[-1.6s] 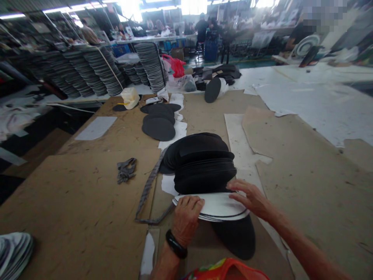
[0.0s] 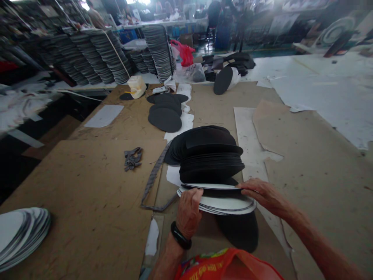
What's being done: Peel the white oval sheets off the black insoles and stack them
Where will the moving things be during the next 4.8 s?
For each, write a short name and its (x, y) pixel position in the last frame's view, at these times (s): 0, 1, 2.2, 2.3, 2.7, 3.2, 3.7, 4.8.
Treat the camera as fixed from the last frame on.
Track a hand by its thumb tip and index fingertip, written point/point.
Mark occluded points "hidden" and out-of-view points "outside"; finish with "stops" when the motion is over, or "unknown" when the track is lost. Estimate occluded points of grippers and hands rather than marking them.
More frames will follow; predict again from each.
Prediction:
stack of white oval sheets: (217, 204) (217, 199) (218, 202) (218, 202) (218, 202) (219, 194) stops
left hand: (196, 201)/(204, 190) (198, 202)/(209, 195) (197, 201)/(208, 194) (197, 201)/(208, 194) (196, 200)/(207, 190) (195, 194)/(204, 190) (197, 195)/(204, 190) (194, 195)/(202, 183)
right hand: (243, 191)/(236, 189) (236, 175)/(235, 172) (238, 181)/(233, 181) (238, 182)/(233, 181) (239, 182)/(233, 181) (241, 180)/(237, 175) (240, 173)/(236, 167) (240, 179)/(238, 180)

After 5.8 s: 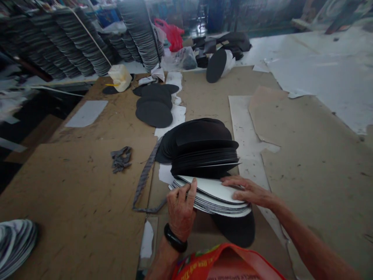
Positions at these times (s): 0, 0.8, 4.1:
left hand: (188, 197)/(196, 180) (192, 193)/(198, 182) outside
right hand: (232, 199)/(223, 187) (232, 191)/(221, 182) outside

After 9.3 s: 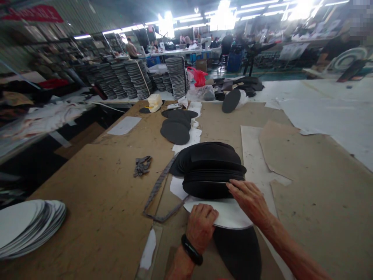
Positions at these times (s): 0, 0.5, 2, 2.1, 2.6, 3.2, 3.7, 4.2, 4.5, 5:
left hand: (211, 218)/(218, 216) (210, 217)/(217, 214) (209, 212)/(214, 202) (209, 212)/(215, 202) (213, 208)/(216, 205) (209, 210)/(215, 209) (207, 205)/(211, 195) (209, 208)/(215, 206) stops
right hand: (234, 191)/(226, 185) (232, 194)/(230, 195) (233, 203)/(226, 198) (232, 207)/(225, 197) (232, 199)/(227, 193) (235, 191)/(230, 187) (233, 201)/(231, 202) (235, 190)/(230, 182) (233, 192)/(231, 190) (233, 196)/(229, 193)

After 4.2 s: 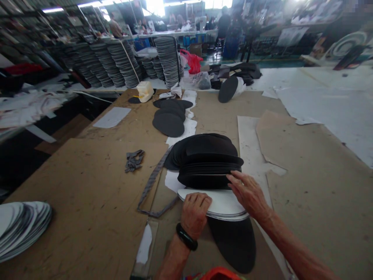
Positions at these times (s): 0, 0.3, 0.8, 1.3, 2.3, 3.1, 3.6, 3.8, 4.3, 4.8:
left hand: (205, 204)/(212, 201) (205, 203)/(212, 201) (206, 204)/(211, 201) (202, 202)/(208, 191) (204, 198)/(209, 192) (207, 200)/(212, 197) (203, 197)/(210, 189) (205, 198)/(212, 195) stops
right hand: (231, 184)/(226, 176) (230, 186)/(227, 184) (230, 190)/(226, 187) (229, 192)/(226, 192) (231, 195)/(227, 194) (232, 183)/(227, 180) (231, 191)/(230, 193) (232, 183)/(228, 178) (233, 182)/(227, 176) (228, 185)/(229, 186)

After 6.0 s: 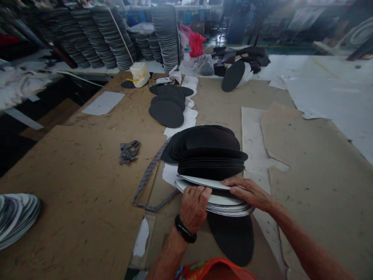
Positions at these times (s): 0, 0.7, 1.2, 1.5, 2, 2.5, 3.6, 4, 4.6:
stack of white oval sheets: (215, 200) (215, 199) (213, 194) (213, 194) (214, 192) (215, 192) (214, 189) (215, 190) (213, 185)
left hand: (206, 197)/(212, 190) (206, 195)/(213, 187) (205, 192)/(210, 192) (207, 192)/(213, 185) (209, 192)/(213, 188) (208, 191)/(213, 188) (210, 190)/(215, 185) (209, 190)/(214, 184) (205, 185)/(211, 180)
right hand: (230, 190)/(223, 186) (229, 181)/(223, 183) (230, 181)/(222, 182) (231, 191)/(224, 190) (236, 176)/(233, 169) (238, 180)/(235, 179) (238, 176)/(237, 175) (235, 178)/(234, 177) (239, 180)/(236, 171)

